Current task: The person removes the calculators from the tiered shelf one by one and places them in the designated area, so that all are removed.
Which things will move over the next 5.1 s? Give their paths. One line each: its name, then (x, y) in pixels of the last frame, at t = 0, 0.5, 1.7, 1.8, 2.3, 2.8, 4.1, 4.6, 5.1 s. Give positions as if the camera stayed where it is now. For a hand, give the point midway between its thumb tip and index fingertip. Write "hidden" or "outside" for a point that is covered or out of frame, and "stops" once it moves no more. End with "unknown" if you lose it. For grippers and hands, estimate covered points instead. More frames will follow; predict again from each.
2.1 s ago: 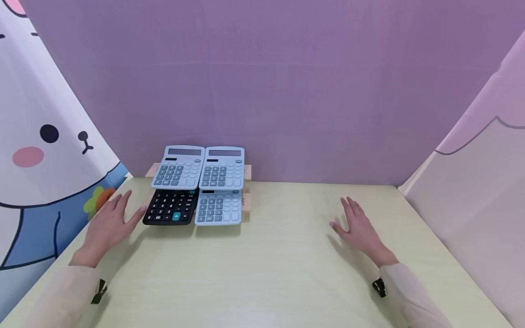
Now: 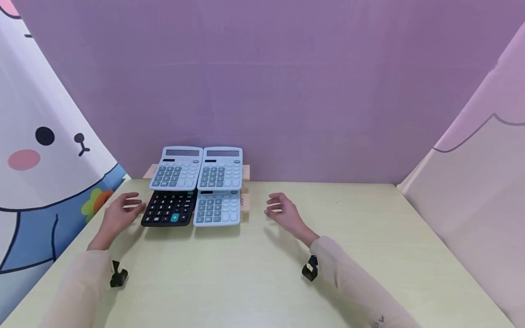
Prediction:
right hand: (265, 204) (256, 204) (247, 202) stops

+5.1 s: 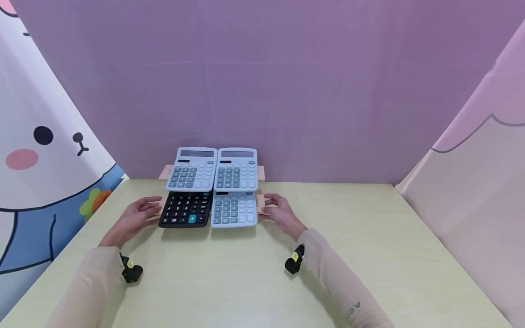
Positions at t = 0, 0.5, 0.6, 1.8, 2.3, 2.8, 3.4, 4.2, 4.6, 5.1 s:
right hand: (261, 204) (261, 204) (261, 204) (262, 204) (262, 204) (262, 204) (263, 204) (263, 203) (264, 204) (268, 196)

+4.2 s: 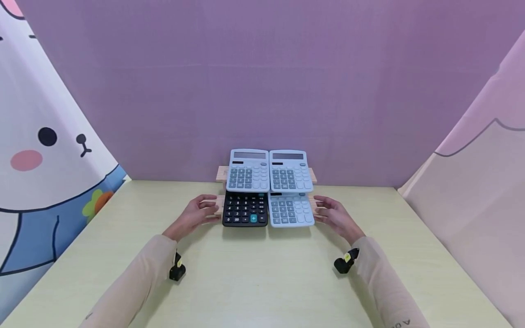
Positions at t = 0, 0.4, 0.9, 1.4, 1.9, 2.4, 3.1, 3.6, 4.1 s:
right hand: (315, 204) (316, 205) (321, 197) (322, 188) (315, 186) (310, 186) stops

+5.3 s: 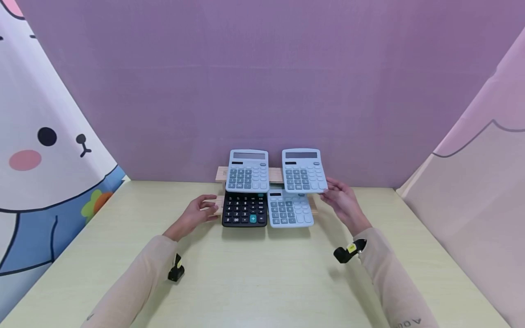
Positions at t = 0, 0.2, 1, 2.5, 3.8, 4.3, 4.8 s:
light blue calculator: (304, 170) (308, 171) (324, 173) (337, 191) (334, 200) stops
right hand: (323, 185) (327, 186) (343, 189) (357, 205) (355, 212) (354, 213) (351, 214)

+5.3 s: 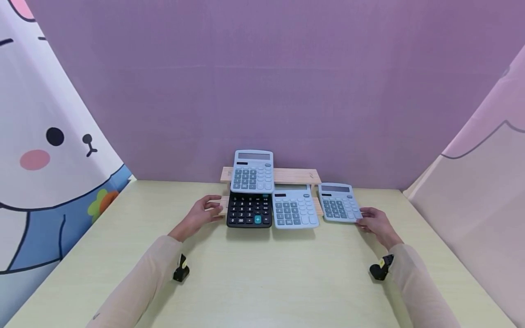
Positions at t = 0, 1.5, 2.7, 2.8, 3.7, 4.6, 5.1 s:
right hand: (357, 216) (353, 209) (319, 202) (317, 202) (291, 196) (273, 188) (270, 186)

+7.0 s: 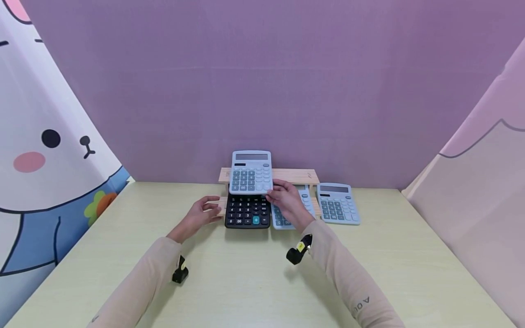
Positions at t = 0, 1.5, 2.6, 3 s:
light blue calculator: (251, 172) (268, 175) (294, 176) (303, 177)
right hand: (268, 186) (285, 190) (311, 193) (321, 194)

